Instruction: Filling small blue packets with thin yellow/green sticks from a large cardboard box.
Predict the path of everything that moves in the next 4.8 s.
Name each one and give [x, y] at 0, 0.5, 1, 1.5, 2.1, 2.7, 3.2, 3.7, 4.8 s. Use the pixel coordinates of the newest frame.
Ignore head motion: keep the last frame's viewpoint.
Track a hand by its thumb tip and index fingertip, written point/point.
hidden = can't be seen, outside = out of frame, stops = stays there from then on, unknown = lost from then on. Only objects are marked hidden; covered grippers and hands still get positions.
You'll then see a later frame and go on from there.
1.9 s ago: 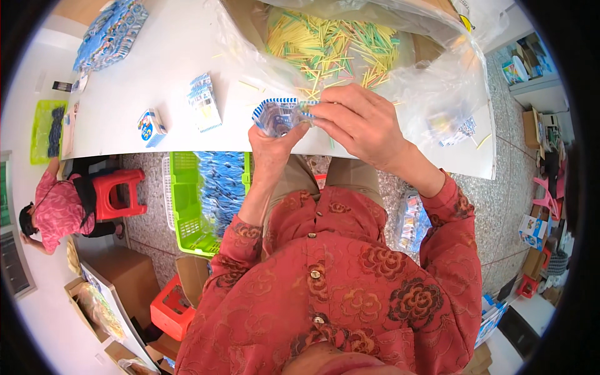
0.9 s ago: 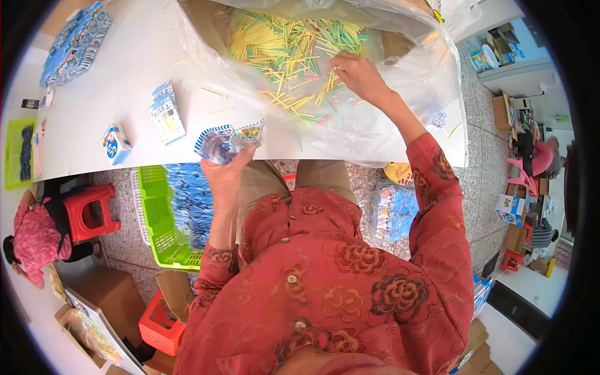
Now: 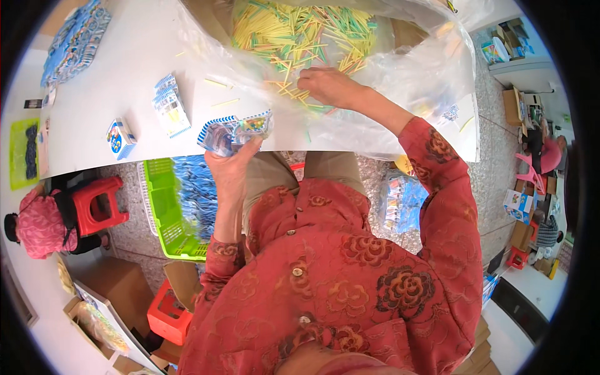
stack of empty blue packets: [217, 136] [222, 140] [221, 135] [219, 133] [221, 128] [247, 115] [252, 115] [249, 114] [239, 111]
small blue packet: [254, 127] [254, 129] [250, 122] [249, 119] [256, 116] [281, 109] [285, 114] [287, 109] [285, 98]
small bunch of yellow and green sticks: hidden hidden [289, 39] [298, 44] [310, 51] [306, 80] [300, 95] [281, 95] hidden
left hand: [257, 138]/[243, 125] [256, 139]/[241, 126] [254, 135]/[243, 123] [253, 136]/[238, 120] [256, 131]/[244, 117] [279, 126]/[268, 115] [283, 130]/[272, 115] [281, 127]/[273, 114] [272, 118]/[262, 103]
right hand: [310, 91]/[305, 88] [307, 98]/[302, 94] [289, 41]/[289, 39] [287, 42]/[280, 38] [304, 53]/[306, 50] [300, 88]/[296, 79] [298, 105]/[292, 100] [287, 83]/[271, 75] [296, 96]/[291, 82]

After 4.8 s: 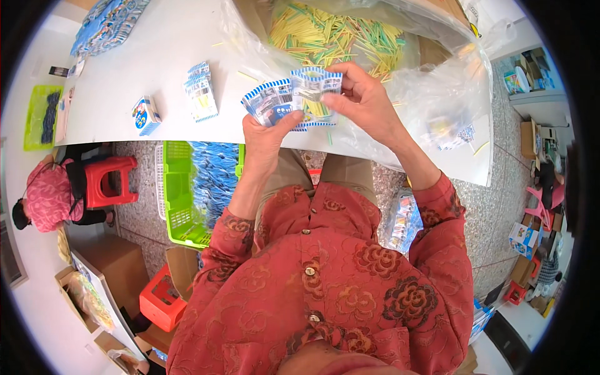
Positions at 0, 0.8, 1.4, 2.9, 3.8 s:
stack of empty blue packets: [270, 103] [275, 112] [183, 174] [231, 133] [236, 134]
small blue packet: [316, 96] [317, 102] [213, 105] [200, 99] [200, 99]
left hand: [300, 114]/[292, 99] [297, 124]/[292, 108] [194, 170]/[194, 164] [258, 136]/[253, 123] [261, 139]/[256, 124]
right hand: [326, 96]/[322, 83] [319, 113]/[316, 103] [215, 111]/[215, 99] [264, 119]/[267, 113] [270, 120]/[275, 113]

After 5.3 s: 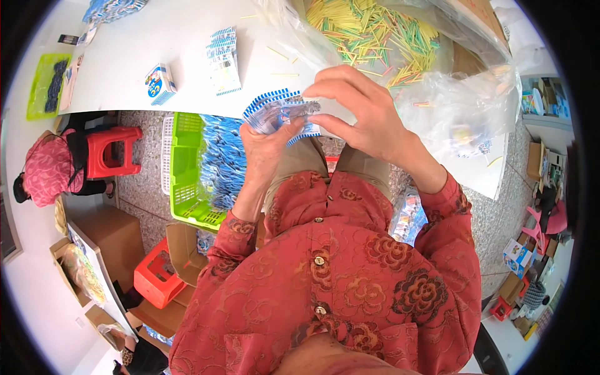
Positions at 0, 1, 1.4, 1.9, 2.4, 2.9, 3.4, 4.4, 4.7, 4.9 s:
stack of empty blue packets: [267, 112] [280, 111] [276, 107] [279, 104] [282, 99] [255, 106] [251, 111] [254, 111] [258, 113] [270, 110]
small blue packet: [300, 119] [307, 118] [297, 109] [299, 103] [314, 97] [286, 101] [280, 108] [284, 111] [290, 112] [303, 111]
bunch of yellow sticks: hidden hidden hidden hidden hidden hidden hidden [355, 25] [387, 44] [377, 74]
left hand: [297, 120]/[292, 107] [310, 127]/[303, 109] [307, 120]/[298, 105] [307, 115]/[302, 101] [316, 110]/[308, 90] [292, 113]/[275, 91] [288, 118]/[271, 97] [290, 120]/[272, 98] [296, 122]/[281, 100] [307, 120]/[293, 98]
right hand: [317, 113]/[312, 91] [322, 125]/[320, 116] [317, 125]/[317, 118] [316, 118]/[317, 114] [345, 95]/[337, 83] [371, 49]/[368, 43] [354, 30]/[347, 25] [359, 28]/[355, 23] [379, 48]/[376, 44] [370, 78]/[370, 73]

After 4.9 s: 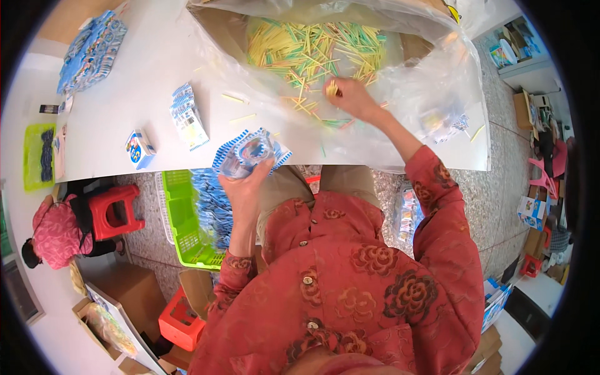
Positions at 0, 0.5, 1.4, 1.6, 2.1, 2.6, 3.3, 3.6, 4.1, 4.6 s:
stack of empty blue packets: [232, 157] [259, 143] [269, 142] [265, 142] [254, 147] [247, 148] [246, 147] [254, 145] [264, 143] [262, 145]
small blue packet: [262, 150] [289, 138] [297, 136] [294, 138] [285, 142] [278, 141] [277, 140] [284, 138] [294, 137] [287, 142]
bunch of yellow sticks: [332, 88] [341, 87] [300, 128] [298, 131] [285, 134] [278, 134] [277, 132] [284, 130] [296, 127] hidden
small bunch of green sticks: hidden hidden hidden hidden hidden hidden hidden [334, 49] [311, 103] [283, 131]
left hand: [268, 158]/[252, 141] [290, 149]/[278, 130] [297, 148]/[287, 132] [294, 149]/[283, 132] [286, 153]/[274, 137] [279, 153]/[267, 138] [278, 152]/[267, 135] [284, 151]/[272, 135] [291, 151]/[282, 135] [288, 152]/[279, 137]
right hand: [326, 95]/[325, 90] [330, 96]/[329, 89] [305, 136]/[289, 121] [311, 111]/[299, 101] [330, 86]/[326, 84] [326, 63]/[319, 59] [320, 60]/[318, 59] [325, 58]/[333, 58] [310, 117]/[301, 109] [286, 138]/[282, 131]

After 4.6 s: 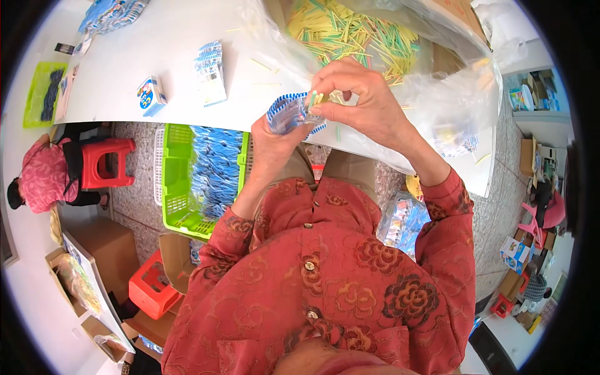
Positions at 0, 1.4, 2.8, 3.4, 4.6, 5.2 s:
stack of empty blue packets: [283, 113] [284, 121] [203, 157] [214, 130] [256, 122] [252, 117]
small blue packet: [316, 112] [346, 90] [221, 84] [212, 80] stops
small blue packet: hidden hidden hidden [233, 127] [288, 130] [285, 123]
left hand: [309, 126]/[303, 109] [294, 117]/[292, 101] [207, 155]/[207, 148] [227, 130]/[228, 121] [285, 131]/[279, 114] [275, 129]/[275, 112]
right hand: [316, 107]/[315, 99] [363, 84]/[365, 78] [214, 84]/[217, 70] [229, 117]/[232, 112] [291, 115]/[288, 105] [302, 119]/[293, 102]

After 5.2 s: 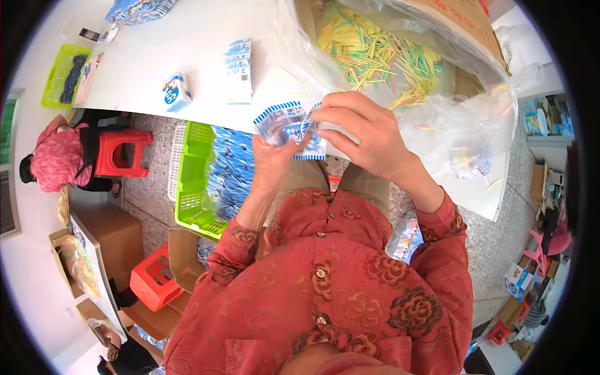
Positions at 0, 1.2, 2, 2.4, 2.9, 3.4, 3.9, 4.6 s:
stack of empty blue packets: [277, 125] [278, 131] [299, 122] [294, 121] [254, 129] [257, 127] [258, 126] [263, 130]
small blue packet: [309, 134] [302, 138] [327, 127] [324, 126] [286, 132] [290, 131] [290, 129] [297, 136]
left hand: [297, 139]/[299, 122] [305, 141]/[297, 128] [325, 134]/[321, 120] [322, 134]/[317, 119] [287, 135]/[271, 117] [290, 134]/[273, 117] [290, 134]/[275, 116] [297, 140]/[283, 122]
right hand: [327, 131]/[320, 115] [307, 143]/[306, 131] [332, 126]/[323, 108] [369, 96]/[365, 81] [366, 69]/[362, 61] [352, 46]/[347, 42] [344, 49]/[341, 42] [372, 59]/[373, 58]

